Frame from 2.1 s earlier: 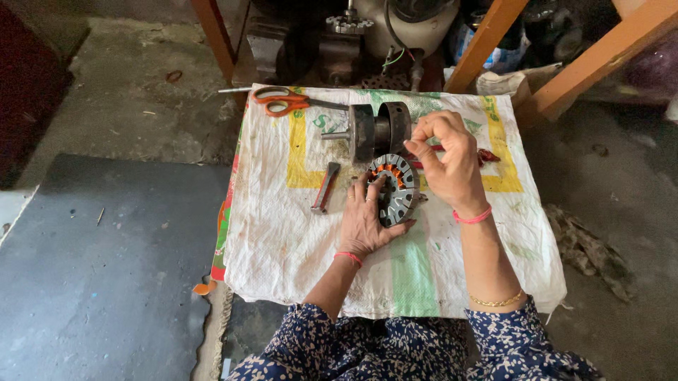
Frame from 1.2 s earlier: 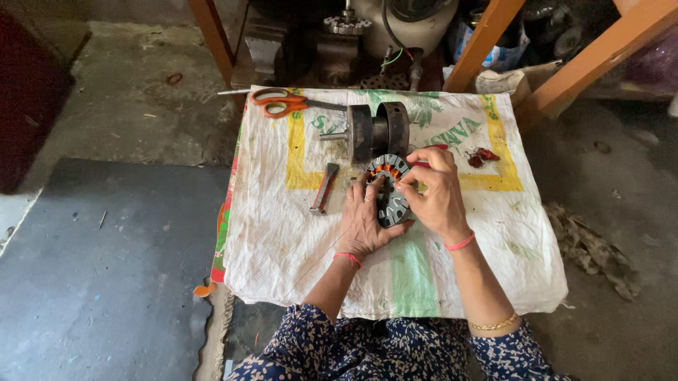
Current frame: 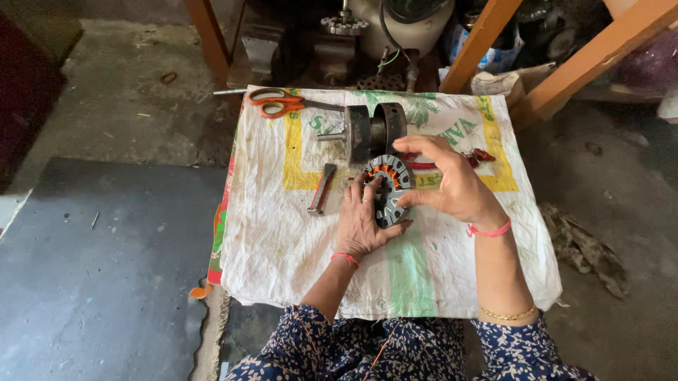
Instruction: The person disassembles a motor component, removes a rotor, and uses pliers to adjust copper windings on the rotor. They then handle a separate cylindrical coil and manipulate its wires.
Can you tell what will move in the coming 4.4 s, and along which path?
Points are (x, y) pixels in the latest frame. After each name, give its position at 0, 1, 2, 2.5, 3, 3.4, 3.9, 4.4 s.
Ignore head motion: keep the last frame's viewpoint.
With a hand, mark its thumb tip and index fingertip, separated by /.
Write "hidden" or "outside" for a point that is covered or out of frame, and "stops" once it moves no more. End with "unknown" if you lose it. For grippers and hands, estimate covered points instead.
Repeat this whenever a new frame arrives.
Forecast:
thin copper wire strand: (398, 178) (430, 164) (401, 179) (401, 179) (432, 143) (426, 124) (398, 170) (417, 169)
right hand: (400, 205)/(402, 152) (430, 165)/(439, 165) (399, 191)/(404, 157) (400, 181)/(410, 178) (433, 146)/(442, 146) (428, 126)/(436, 126) (397, 178)/(400, 156) (416, 170)/(425, 166)

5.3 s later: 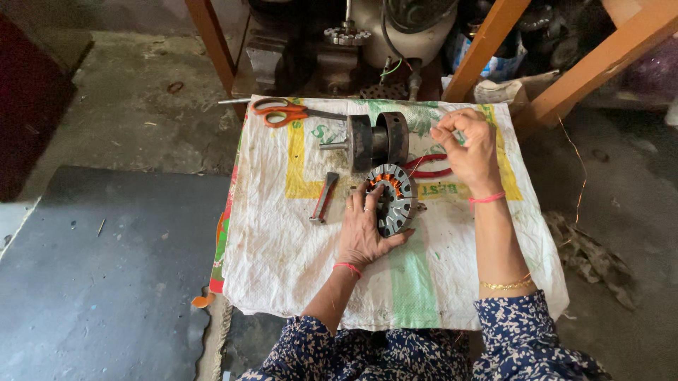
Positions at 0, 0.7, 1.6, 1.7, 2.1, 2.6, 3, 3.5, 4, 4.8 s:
thin copper wire strand: (432, 130) (409, 166) (430, 192) (446, 181) (444, 117) (408, 168) (411, 180) (443, 142) (447, 152) (433, 185)
right hand: (435, 132)/(443, 133) (411, 171)/(409, 166) (435, 198)/(439, 199) (447, 185)/(451, 188) (447, 122)/(445, 123) (411, 176)/(406, 165) (409, 184)/(419, 183) (441, 143)/(448, 143) (452, 142)/(447, 154) (437, 187)/(439, 187)

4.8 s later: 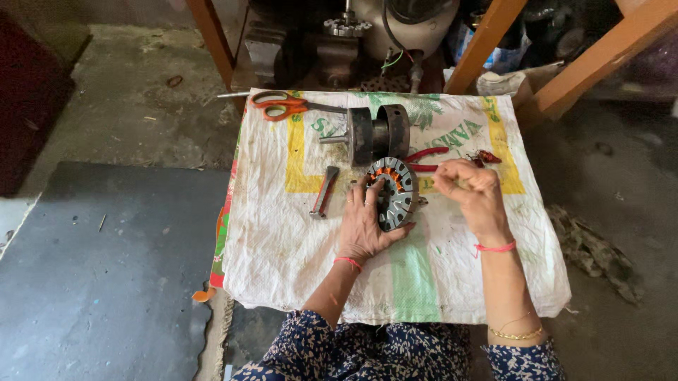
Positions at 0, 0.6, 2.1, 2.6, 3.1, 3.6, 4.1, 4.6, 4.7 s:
thin copper wire strand: (434, 179) (425, 127) (433, 179) (423, 133) (422, 173) (414, 187) (433, 147) (448, 125) (443, 140)
right hand: (439, 181)/(440, 181) (427, 123)/(428, 134) (435, 181)/(439, 180) (424, 135)/(428, 133) (434, 179)/(429, 163) (416, 190)/(418, 186) (435, 148)/(440, 147) (448, 127)/(448, 132) (444, 139)/(440, 137)

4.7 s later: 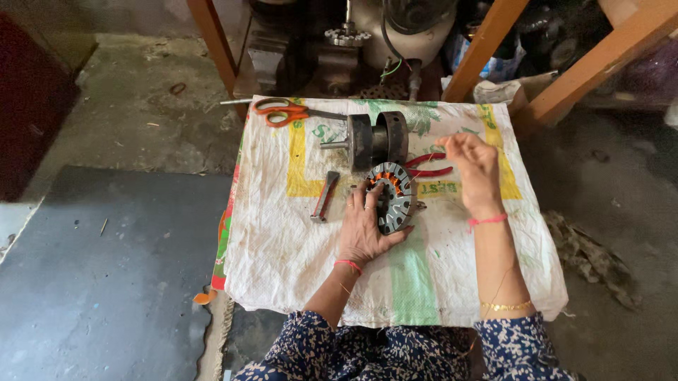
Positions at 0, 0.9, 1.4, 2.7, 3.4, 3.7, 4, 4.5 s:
thin copper wire strand: (442, 143) (444, 174) (420, 135) (441, 182) (430, 146) (434, 141) (436, 144) (454, 166)
right hand: (443, 143)/(439, 140) (445, 179)/(447, 182) (423, 139)/(425, 144) (444, 184)/(447, 187) (430, 144)/(429, 149) (437, 139)/(435, 145) (441, 146)/(440, 151) (483, 156)/(473, 151)

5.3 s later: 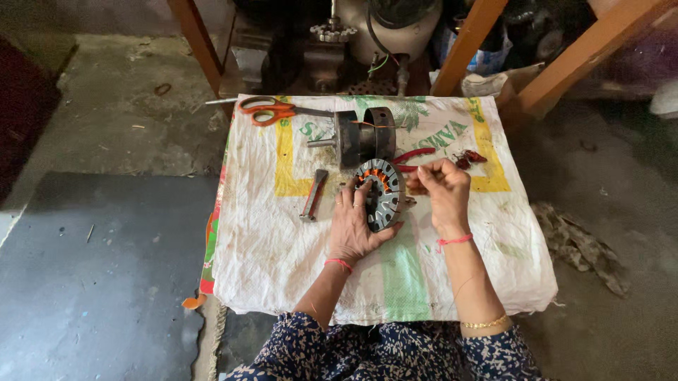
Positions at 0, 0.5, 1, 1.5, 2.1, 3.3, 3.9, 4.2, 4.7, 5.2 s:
round motor stator with copper windings: (379, 195) (381, 194) (381, 195) (380, 194) (381, 195) (392, 217) (391, 205) (383, 211) (412, 190) (406, 186)
black spool of copper wire: hidden hidden hidden hidden hidden (333, 209) (332, 200) (321, 207) (331, 222) (339, 231)
thin copper wire strand: (418, 168) (416, 152) (464, 141) (416, 191) (408, 164) hidden hidden hidden hidden hidden
left hand: (400, 228)/(367, 181) (400, 227)/(367, 179) (401, 227)/(367, 181) (401, 228)/(368, 180) (402, 227)/(367, 180) (368, 219)/(330, 187) (355, 209)/(332, 180) (338, 212)/(324, 187) (361, 233)/(344, 206) (376, 263)/(347, 222)
right hand: (419, 168)/(420, 172) (420, 150)/(420, 152) (467, 140)/(469, 145) (423, 183)/(415, 174) (410, 164)/(411, 167) (430, 175)/(417, 179) (438, 185)/(426, 181) (387, 200)/(390, 199) (418, 182)/(417, 186) (419, 177)/(416, 177)

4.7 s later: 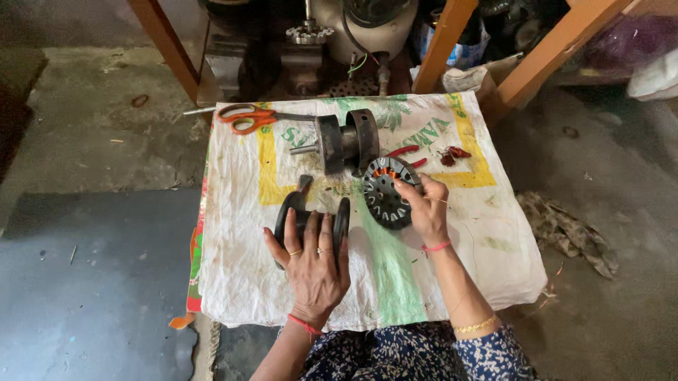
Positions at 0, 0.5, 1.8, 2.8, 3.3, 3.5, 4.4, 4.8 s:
black spool of copper wire: (312, 230) (322, 239) (320, 242) (326, 222) (328, 232) stops
red and steel chisel: (303, 186) (303, 186) (303, 186) (265, 195) (200, 287) (252, 286) (430, 239) (482, 149)
left hand: (344, 239)/(325, 212) (362, 267)/(330, 228) (283, 213)/(277, 204) (273, 188)/(280, 180) (293, 208)/(282, 191) (308, 213)/(300, 197) (273, 208)/(283, 184) (300, 245)/(294, 211)
right hand: (399, 183)/(399, 187) (401, 177)/(397, 177) (384, 239)/(381, 222) (362, 222)/(360, 215) (377, 228)/(381, 212) (334, 254)/(345, 231) (456, 235)/(450, 260) (483, 154)/(486, 164)

